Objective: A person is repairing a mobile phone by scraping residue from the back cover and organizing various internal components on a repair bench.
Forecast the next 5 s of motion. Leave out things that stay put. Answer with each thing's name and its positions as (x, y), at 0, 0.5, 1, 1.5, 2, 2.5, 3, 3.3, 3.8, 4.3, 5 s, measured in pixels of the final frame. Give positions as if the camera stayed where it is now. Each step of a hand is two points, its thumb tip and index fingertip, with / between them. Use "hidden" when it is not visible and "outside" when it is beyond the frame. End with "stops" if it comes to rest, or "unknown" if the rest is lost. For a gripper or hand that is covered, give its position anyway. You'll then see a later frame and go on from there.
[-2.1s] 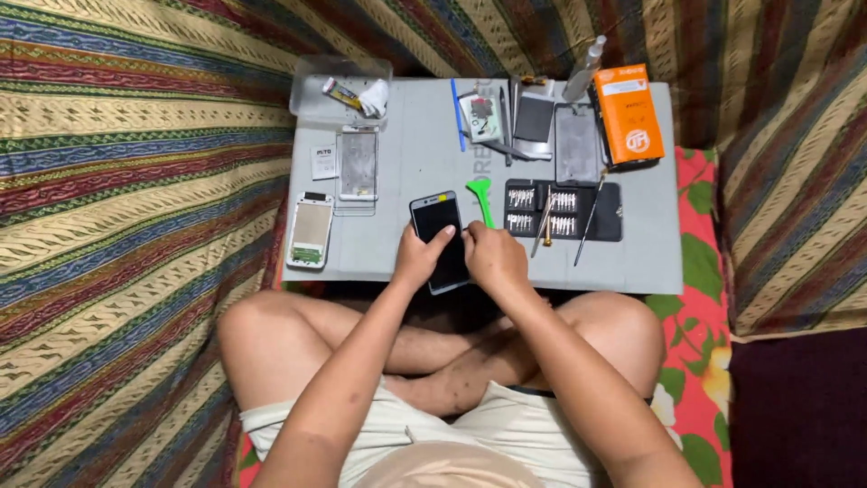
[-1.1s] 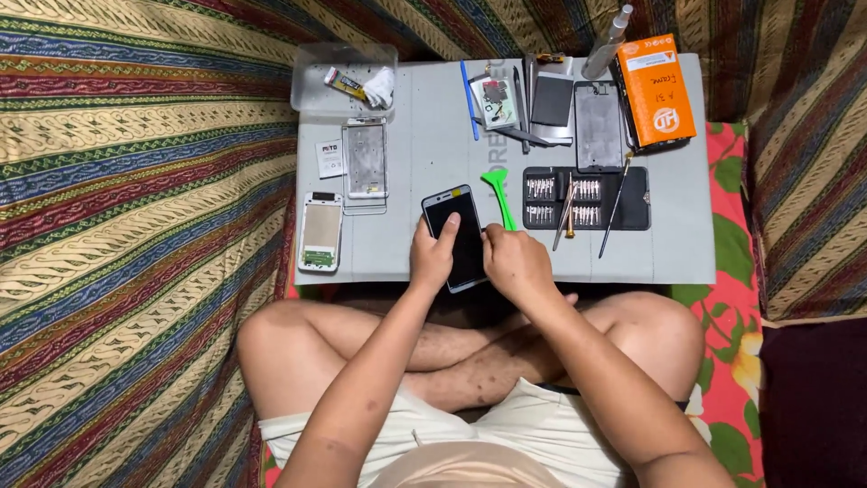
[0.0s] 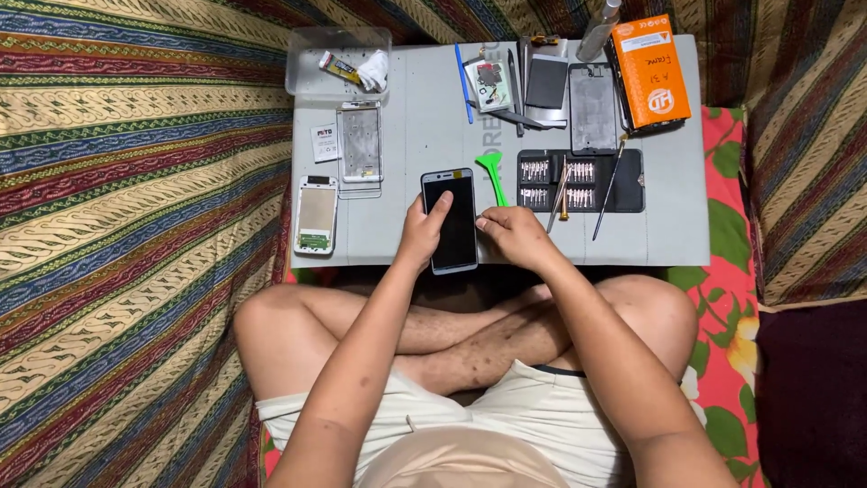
dark smartphone: (450, 221) (453, 219) (451, 219) (450, 214) (451, 201) (445, 197) (436, 199) (440, 200) (439, 202) (435, 200) (430, 196)
flat metal pry tool: (477, 222) hidden hidden hidden hidden (475, 219) (472, 216) (471, 223) (468, 233) (466, 243) (471, 240)
left hand: (446, 195)/(448, 194) (445, 195)/(444, 196) (439, 194)/(445, 193) (435, 189)/(438, 188) (440, 170)/(433, 188) (417, 180)/(428, 183) (409, 176)/(452, 181) (418, 180)/(456, 185) (413, 175)/(459, 187) (407, 173)/(454, 186) (388, 170)/(446, 173)
right hand: (484, 226)/(479, 231) (486, 226)/(488, 235) (485, 227)/(481, 233) (490, 232)/(489, 237) (485, 222)/(484, 228) (482, 224)/(478, 232) (480, 224)/(478, 228) (476, 227)/(477, 232) (477, 234)/(481, 246) (471, 244)/(474, 256) (474, 236)/(475, 250)

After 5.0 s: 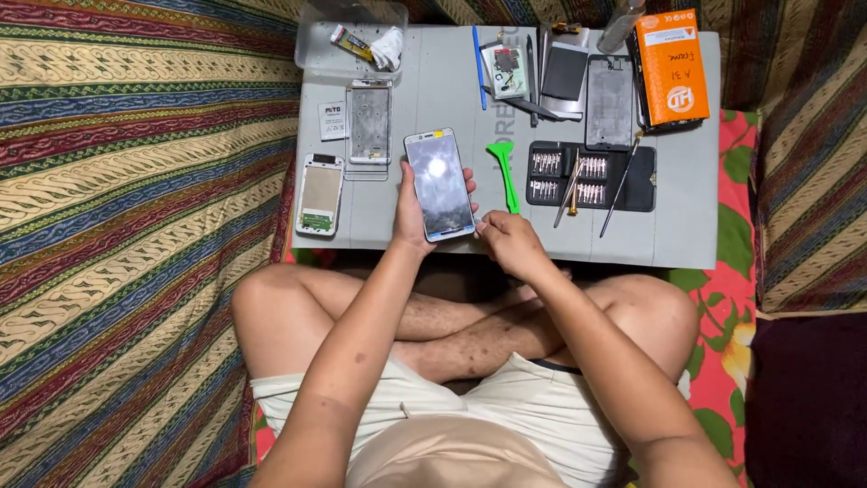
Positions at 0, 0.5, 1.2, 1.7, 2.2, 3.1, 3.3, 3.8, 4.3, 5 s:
dark smartphone: (439, 184) (459, 192) (454, 182) (458, 184) (462, 185) (450, 181) (450, 180) (456, 179) (438, 178) (439, 174)
flat metal pry tool: (478, 232) (476, 249) (493, 235) (504, 237) (512, 233) (500, 235) (499, 236) (487, 230) (491, 218) (477, 224)
left hand: (398, 155)/(457, 162) (431, 150)/(479, 176) (421, 148)/(464, 162) (429, 149)/(467, 164) (434, 144)/(466, 167) (423, 143)/(454, 163) (421, 142)/(455, 160) (415, 152)/(459, 150) (403, 158)/(438, 150) (406, 151)/(442, 147)
right hand: (481, 228)/(481, 242) (480, 244)/(482, 259) (492, 224)/(491, 235) (501, 223)/(498, 233) (506, 220)/(505, 229) (497, 223)/(494, 236) (497, 226)/(494, 237) (491, 235)/(490, 198) (491, 224)/(503, 224) (477, 232)/(494, 240)

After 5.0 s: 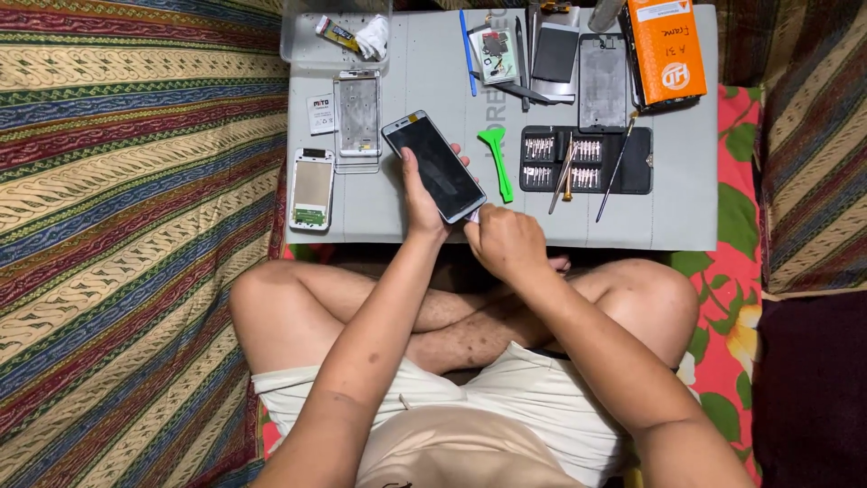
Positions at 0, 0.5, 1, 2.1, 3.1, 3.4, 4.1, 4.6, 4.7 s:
dark smartphone: (433, 167) (431, 168) (438, 177) (444, 177) (478, 176) (490, 173) (496, 181) stops
black phone back cover: hidden hidden hidden (446, 184) (481, 175) (476, 175) (413, 156) (423, 152) (423, 152)
flat metal pry tool: (474, 217) (476, 220) (488, 213) hidden (516, 163) (520, 174) (542, 169) stops
left hand: (399, 144)/(436, 140) (392, 159)/(426, 142) (458, 183)/(411, 154) (467, 188)/(431, 155) (489, 223)/(444, 158) (489, 218)/(444, 156) (400, 168)/(392, 153) (464, 194)/(468, 188) (466, 201)/(465, 189)
right hand: (474, 225)/(492, 233) (475, 229)/(489, 233) (482, 219)/(494, 230) (477, 208)/(472, 199) (518, 172)/(508, 181) (499, 178)/(507, 176) (519, 169)/(524, 168) stops

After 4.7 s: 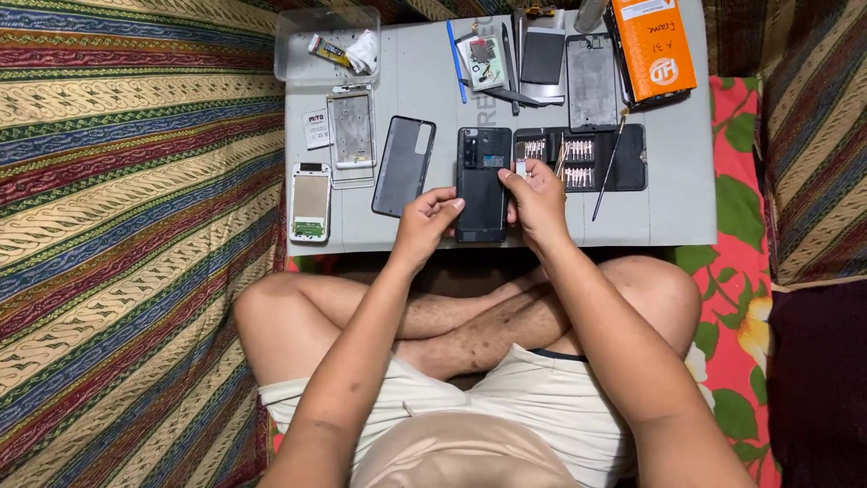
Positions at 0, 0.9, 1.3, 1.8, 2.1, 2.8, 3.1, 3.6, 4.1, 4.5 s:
dark smartphone: (482, 184) (465, 168) (456, 154) (462, 177) (461, 183) stops
flat metal pry tool: (520, 169) (512, 168) (604, 138) (599, 131) (603, 141) stops
gold precision screwdriver: (559, 175) (559, 175) (559, 175) (559, 175) (566, 165) (580, 143) (541, 148) (512, 156) (521, 162) (524, 167)
left hand: (457, 204)/(457, 192) (449, 180)/(446, 177) (438, 166)/(436, 162) (474, 220)/(432, 178) (476, 241)/(438, 186) (475, 235)/(445, 194) (478, 235)/(459, 210) (477, 237)/(475, 224) stops
right hand: (504, 170)/(509, 169) (503, 173)/(515, 170) (597, 150)/(612, 129) (591, 155)/(602, 137) (571, 183)/(577, 182) (587, 166)/(585, 151) (562, 159)/(553, 156) (537, 155)/(524, 155) (541, 156)/(530, 157) (542, 159)/(530, 161)

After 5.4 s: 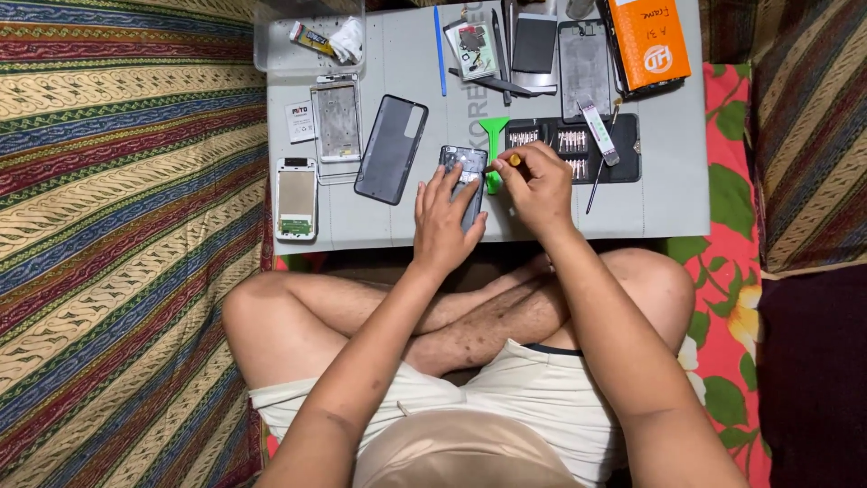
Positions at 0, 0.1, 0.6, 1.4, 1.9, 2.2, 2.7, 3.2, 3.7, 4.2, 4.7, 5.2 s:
gold precision screwdriver: (505, 164) (505, 164) (497, 174) (493, 185) (485, 190) (483, 193) (478, 197) (474, 202) (479, 198) stops
left hand: (483, 212)/(476, 183) (485, 213)/(476, 183) (484, 211)/(472, 177) (488, 228)/(472, 172) (490, 225)/(471, 172) (492, 224)/(471, 173) (490, 225)/(471, 171) (476, 215)/(479, 173) (471, 195)/(472, 196) (477, 241)/(455, 182) (476, 241)/(455, 185) (474, 233)/(456, 182)
right hand: (496, 162)/(499, 159) (495, 161)/(499, 158) (491, 168)/(495, 170) (485, 180)/(490, 185) (476, 189)/(486, 189) (483, 178)/(507, 187) (473, 186)/(494, 192) (483, 196)/(493, 194) (461, 193)/(486, 193) (487, 193)/(503, 191) (479, 191)/(472, 173) (473, 189)/(475, 174)

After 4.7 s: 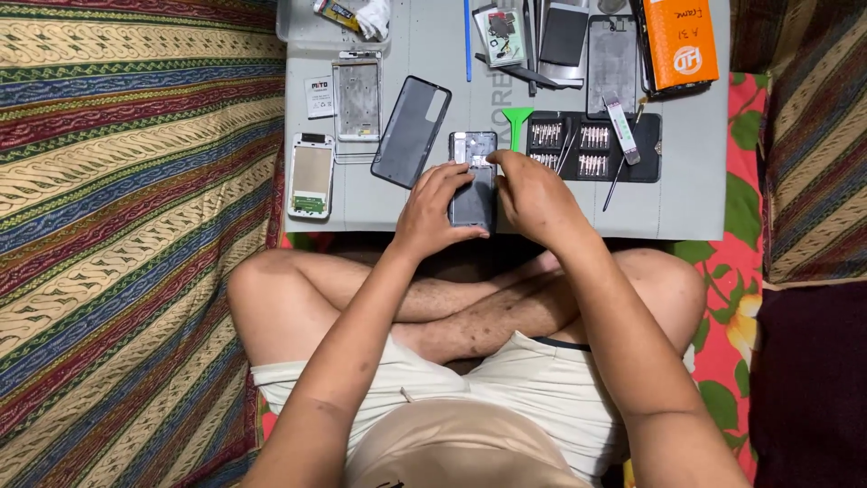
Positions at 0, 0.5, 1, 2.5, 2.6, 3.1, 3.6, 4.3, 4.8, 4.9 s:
left hand: (490, 233)/(473, 175) (488, 225)/(474, 173) (491, 237)/(475, 168) (466, 229)/(452, 201) stops

